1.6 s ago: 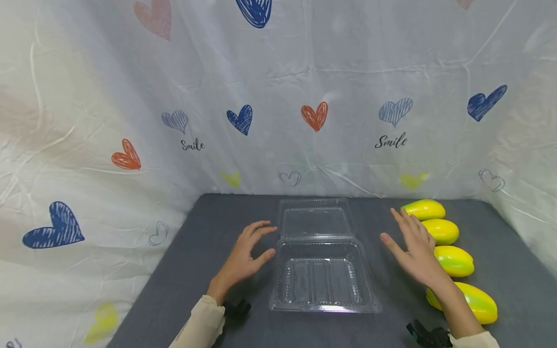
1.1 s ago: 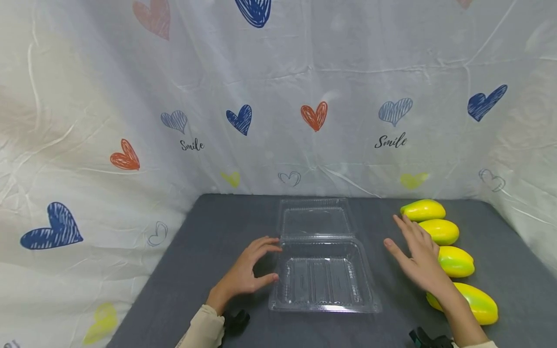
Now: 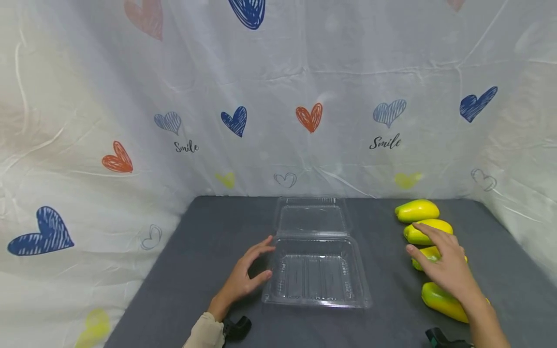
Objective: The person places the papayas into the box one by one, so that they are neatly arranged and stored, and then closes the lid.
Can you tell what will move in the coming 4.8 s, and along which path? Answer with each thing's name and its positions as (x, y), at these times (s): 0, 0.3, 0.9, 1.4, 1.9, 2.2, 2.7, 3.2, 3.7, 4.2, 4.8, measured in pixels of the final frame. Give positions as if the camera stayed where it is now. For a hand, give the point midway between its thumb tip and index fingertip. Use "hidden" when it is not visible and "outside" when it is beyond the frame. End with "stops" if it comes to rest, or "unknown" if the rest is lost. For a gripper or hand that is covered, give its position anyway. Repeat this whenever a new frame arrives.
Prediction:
yellow-green papaya: (451, 303) (451, 303) (451, 303) (455, 303) (453, 304) (446, 298) (415, 278) (389, 266) (385, 258) (375, 248) (367, 237)
right hand: (409, 236) (426, 246) (452, 277) (450, 285) (446, 286) (440, 280) (413, 266) (389, 257) (383, 249) (374, 238) (367, 228)

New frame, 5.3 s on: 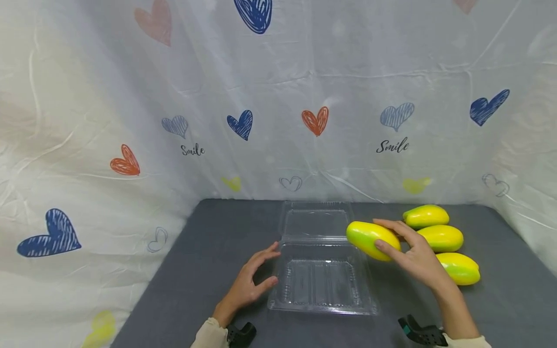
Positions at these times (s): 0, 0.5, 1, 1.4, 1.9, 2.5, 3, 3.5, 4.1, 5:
yellow-green papaya: (373, 241) (367, 238) (363, 240) (360, 240) (356, 242) (352, 245) (345, 249) (338, 252) (330, 256) (322, 257)
right hand: (373, 232) (367, 231) (364, 233) (361, 231) (355, 233) (350, 237) (343, 241) (336, 245) (327, 250) (320, 251)

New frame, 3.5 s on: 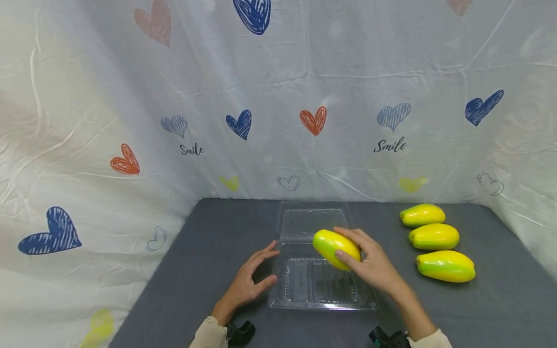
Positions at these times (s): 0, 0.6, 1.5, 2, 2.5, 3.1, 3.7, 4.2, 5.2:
yellow-green papaya: (336, 249) (328, 254) (320, 254) (315, 251) (312, 249) (307, 248) (301, 249) (298, 252) (294, 253)
right hand: (334, 243) (325, 247) (319, 249) (315, 246) (311, 245) (306, 244) (299, 246) (295, 247) (292, 251)

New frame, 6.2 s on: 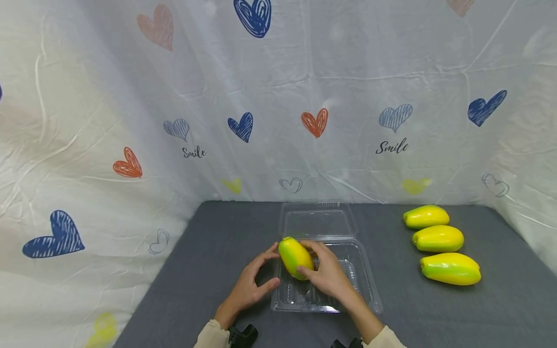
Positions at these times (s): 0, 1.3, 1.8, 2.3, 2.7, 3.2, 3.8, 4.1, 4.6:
right hand: (296, 257) (297, 257) (297, 257) (297, 257) (297, 257) (301, 254) (304, 252) (309, 251) (324, 250)

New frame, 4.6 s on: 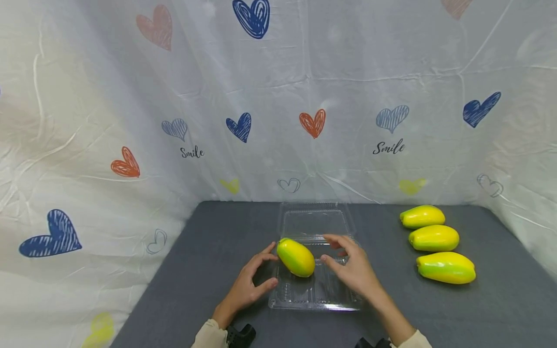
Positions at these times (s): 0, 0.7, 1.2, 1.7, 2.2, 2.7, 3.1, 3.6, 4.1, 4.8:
right hand: (321, 249) (346, 245) (362, 244) (371, 245) (382, 242) (395, 238) (408, 237) (420, 237) (426, 238) (432, 241)

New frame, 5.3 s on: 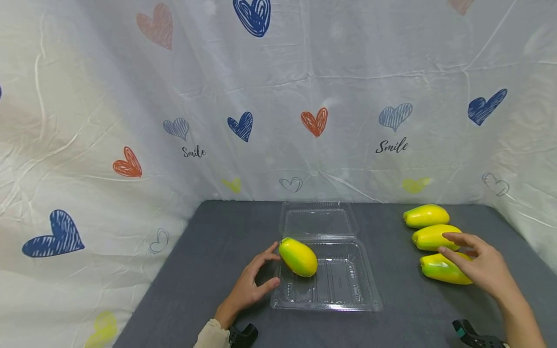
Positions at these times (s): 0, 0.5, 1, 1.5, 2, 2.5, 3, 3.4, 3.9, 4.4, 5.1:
right hand: (439, 242) (443, 245) (445, 248) (447, 250) (447, 252) (445, 253) (443, 255) stops

